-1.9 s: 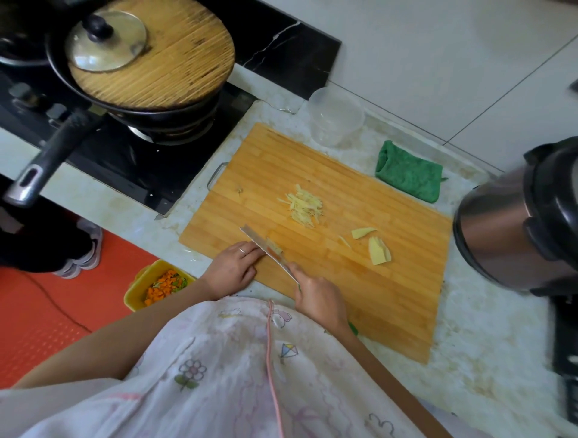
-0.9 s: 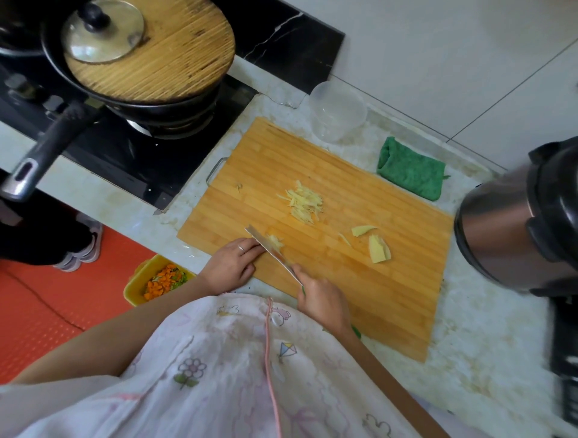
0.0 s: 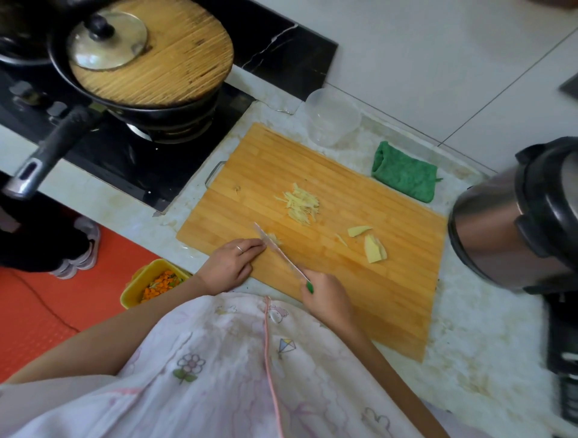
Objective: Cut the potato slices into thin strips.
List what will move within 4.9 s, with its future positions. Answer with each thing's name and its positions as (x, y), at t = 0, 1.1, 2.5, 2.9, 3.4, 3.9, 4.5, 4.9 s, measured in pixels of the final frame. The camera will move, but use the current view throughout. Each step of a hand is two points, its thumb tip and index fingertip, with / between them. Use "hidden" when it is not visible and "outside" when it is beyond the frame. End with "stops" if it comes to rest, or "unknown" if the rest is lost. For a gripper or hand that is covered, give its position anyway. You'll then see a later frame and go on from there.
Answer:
green-handled knife with flower-printed blade: (286, 258) (281, 254) (274, 247) (271, 244) (265, 238) (273, 247) (275, 244) (290, 212)
left hand: (251, 260)/(262, 247) (250, 262)/(265, 244) (250, 261)/(265, 242) (252, 260)/(265, 242) (253, 260)/(266, 241) (252, 260)/(265, 242) (251, 259)/(266, 241) (258, 246)/(265, 240)
right hand: (306, 279)/(296, 266) (303, 269)/(291, 251) (296, 262)/(285, 242) (293, 262)/(284, 244) (288, 254)/(277, 234) (296, 266)/(284, 247) (296, 266)/(286, 258) (305, 238)/(302, 248)

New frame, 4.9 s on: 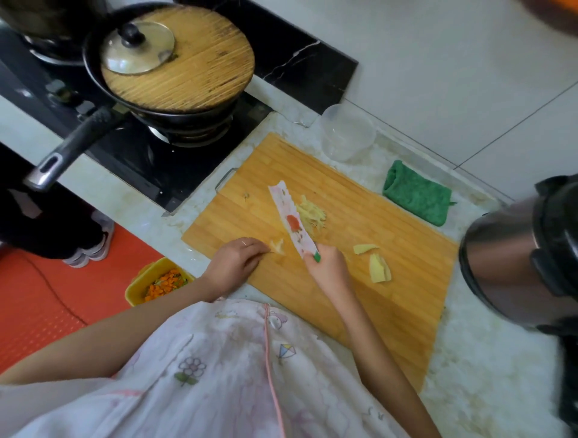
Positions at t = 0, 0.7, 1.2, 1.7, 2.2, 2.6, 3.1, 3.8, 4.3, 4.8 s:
green-handled knife with flower-printed blade: (294, 224) (297, 255) (315, 240) (339, 234) (356, 223) (377, 228) (382, 216) (380, 199) (406, 239) (446, 302)
left hand: (260, 255)/(268, 249) (249, 197)/(262, 192) (270, 186)/(282, 182) (336, 215)/(349, 204) (321, 188)/(327, 189) (315, 198)/(325, 191) (338, 213)/(373, 203) (347, 207)/(352, 210) (315, 218)/(322, 212) (348, 256)/(352, 255)
right hand: (307, 252)/(304, 261) (311, 275)/(321, 279) (356, 260)/(337, 235) (388, 235)/(368, 226) (404, 245)/(385, 222) (377, 254)/(385, 254) (376, 237)/(385, 241) (368, 222)/(373, 222) (395, 261)/(400, 267) (428, 320)/(430, 328)

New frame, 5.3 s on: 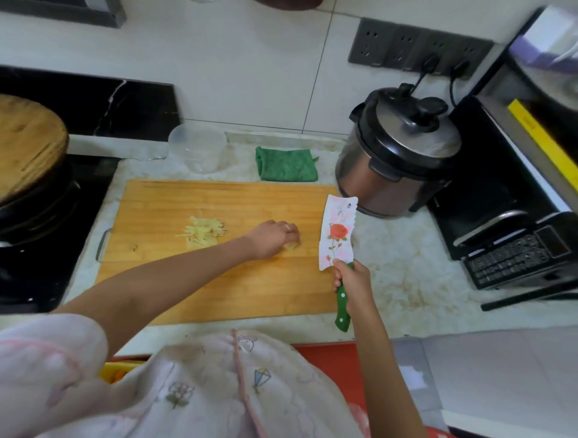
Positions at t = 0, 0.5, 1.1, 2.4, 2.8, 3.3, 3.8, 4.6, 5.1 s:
green-handled knife with flower-printed blade: (338, 239) (327, 253) (277, 250) (208, 265) (209, 258) (209, 259) (208, 258) (197, 271) (186, 272)
stack of broad pale yellow potato slices: (291, 243) (293, 241) (225, 250) (181, 280) (179, 280) (178, 280) (182, 281) (177, 275) (175, 276)
left hand: (279, 244)/(297, 237) (283, 239)/(289, 239) (227, 254)/(230, 250) (185, 290)/(191, 273) (185, 285)/(194, 275) (187, 285)/(194, 270) (186, 283)/(194, 279) (184, 276)/(184, 277) (176, 275)/(182, 273)
right hand: (334, 261)/(336, 268) (323, 276)/(324, 284) (286, 275)/(289, 287) (228, 279)/(232, 285) (230, 274)/(232, 280) (229, 274)/(228, 278) (228, 276)/(226, 279) (219, 282)/(209, 273) (214, 280)/(197, 266)

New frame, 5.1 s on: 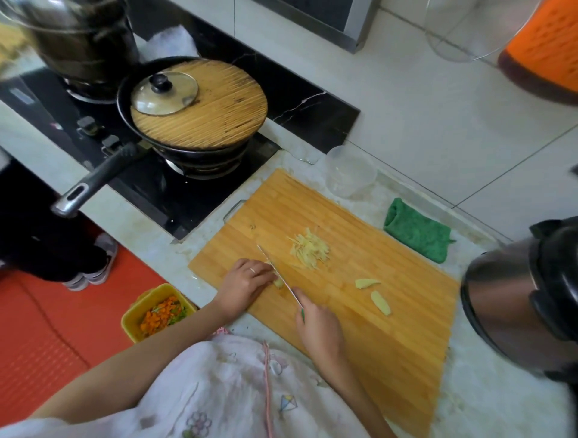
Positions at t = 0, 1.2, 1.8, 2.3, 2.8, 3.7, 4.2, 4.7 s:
green-handled knife with flower-printed blade: (282, 279) (274, 278) (266, 261) (266, 265) stops
stack of broad pale yellow potato slices: (277, 282) hidden hidden hidden hidden (273, 267) stops
right hand: (300, 303)/(293, 280) (296, 307)/(290, 274) (289, 288)/(282, 261) (292, 293)/(283, 265) stops

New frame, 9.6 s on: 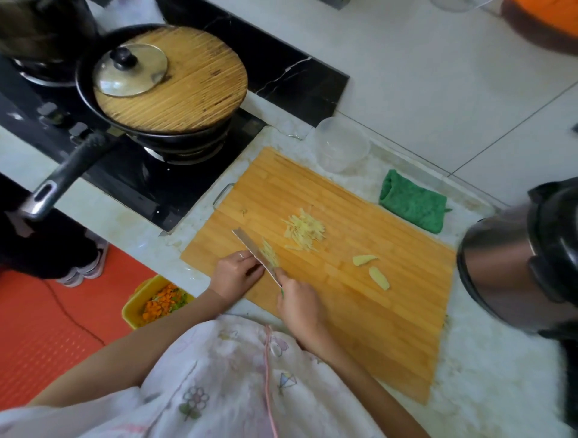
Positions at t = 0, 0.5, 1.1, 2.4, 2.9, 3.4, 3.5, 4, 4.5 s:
green-handled knife with flower-printed blade: (261, 259) (255, 253) (298, 243) (332, 262) (347, 248) (277, 271) (274, 271) (300, 258) (291, 264)
stack of broad pale yellow potato slices: (268, 255) (266, 254) (271, 267) (266, 261) stops
left hand: (263, 259)/(261, 259) (264, 263)/(264, 261) (265, 264)/(265, 265) (305, 212)/(309, 212) (289, 210)/(307, 208) (248, 279)/(264, 265) (246, 281)/(264, 262) (260, 264)/(265, 242) (257, 265)/(265, 256)
right hand: (283, 288)/(276, 262) (278, 279)/(269, 257) (319, 269)/(305, 252) (348, 303)/(351, 269) (345, 278)/(342, 266) (296, 291)/(284, 264) (293, 291)/(281, 265) (309, 283)/(305, 261) (302, 291)/(298, 271)

